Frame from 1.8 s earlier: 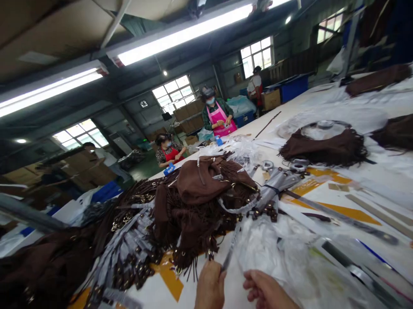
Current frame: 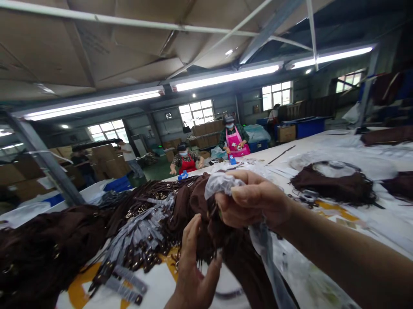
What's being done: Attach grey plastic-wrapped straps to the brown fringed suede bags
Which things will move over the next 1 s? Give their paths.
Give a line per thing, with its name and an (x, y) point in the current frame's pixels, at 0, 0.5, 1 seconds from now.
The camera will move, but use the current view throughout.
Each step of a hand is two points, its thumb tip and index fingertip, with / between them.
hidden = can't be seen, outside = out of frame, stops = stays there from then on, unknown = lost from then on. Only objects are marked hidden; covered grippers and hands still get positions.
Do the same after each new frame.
brown fringed suede bag: (245, 262) outside outside
left hand: (213, 249)/(199, 220) (192, 277)/(187, 277) (189, 286)/(188, 244)
right hand: (233, 195)/(228, 209) (231, 251)/(224, 241) (209, 258)/(203, 259)

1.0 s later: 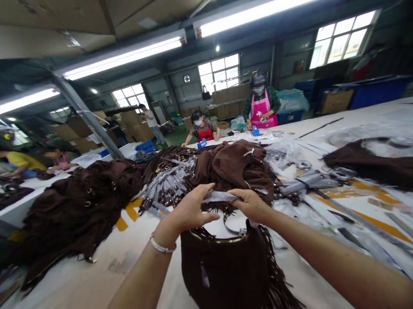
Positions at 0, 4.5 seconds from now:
brown fringed suede bag: (229, 269) (252, 220)
left hand: (214, 215)/(213, 189) (227, 195)/(224, 201)
right hand: (231, 201)/(225, 202) (280, 208)/(266, 202)

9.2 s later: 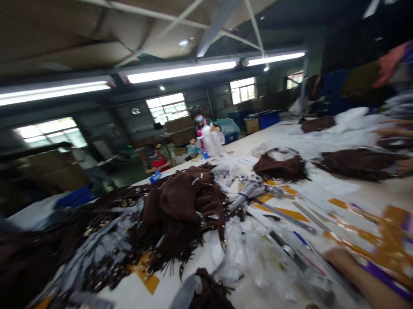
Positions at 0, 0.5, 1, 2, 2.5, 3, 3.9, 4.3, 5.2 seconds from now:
pale paper strip: hidden hidden (241, 253) outside outside outside outside outside outside

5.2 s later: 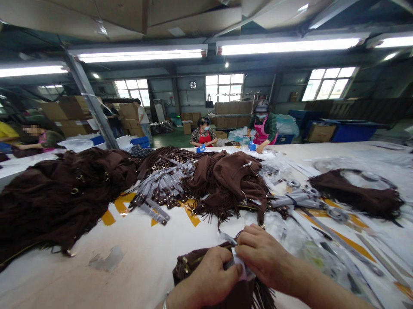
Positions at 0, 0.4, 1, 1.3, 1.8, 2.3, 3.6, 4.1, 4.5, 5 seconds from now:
brown fringed suede bag: (239, 294) (239, 298) (234, 301) (231, 302) (230, 307) (227, 304) hidden hidden hidden (249, 288)
coiled grey plastic-wrapped strap: (240, 264) (243, 267) (239, 274) (242, 278) (239, 281) (232, 281) hidden hidden hidden (251, 243)
pale paper strip: (238, 262) (241, 265) (241, 272) (243, 278) (241, 274) (239, 268) hidden hidden hidden (248, 250)
left hand: (238, 267)/(232, 278) (242, 276)/(235, 283) (240, 286)/(233, 290) (242, 294)/(236, 294) (239, 277)/(236, 289) (244, 271)/(245, 281) unknown
right hand: (239, 254)/(242, 263) (247, 261)/(241, 263) (240, 260)/(247, 272) (242, 268)/(249, 276) (245, 272)/(249, 284) (250, 276)/(238, 267) unknown

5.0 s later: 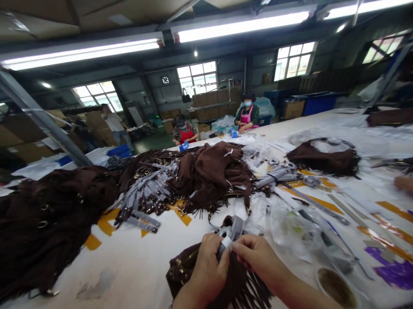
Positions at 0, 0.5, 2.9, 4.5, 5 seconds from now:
brown fringed suede bag: (229, 282) (231, 283) hidden (322, 157) (322, 157)
coiled grey plastic-wrapped strap: (229, 235) (226, 233) hidden (328, 138) (328, 138)

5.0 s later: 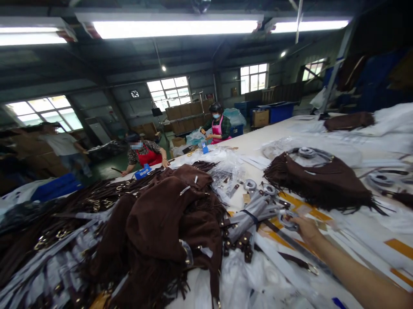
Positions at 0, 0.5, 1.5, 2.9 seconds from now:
coiled grey plastic-wrapped strap: hidden (242, 259) outside hidden
brown fringed suede bag: (177, 240) (173, 253) (160, 283) hidden

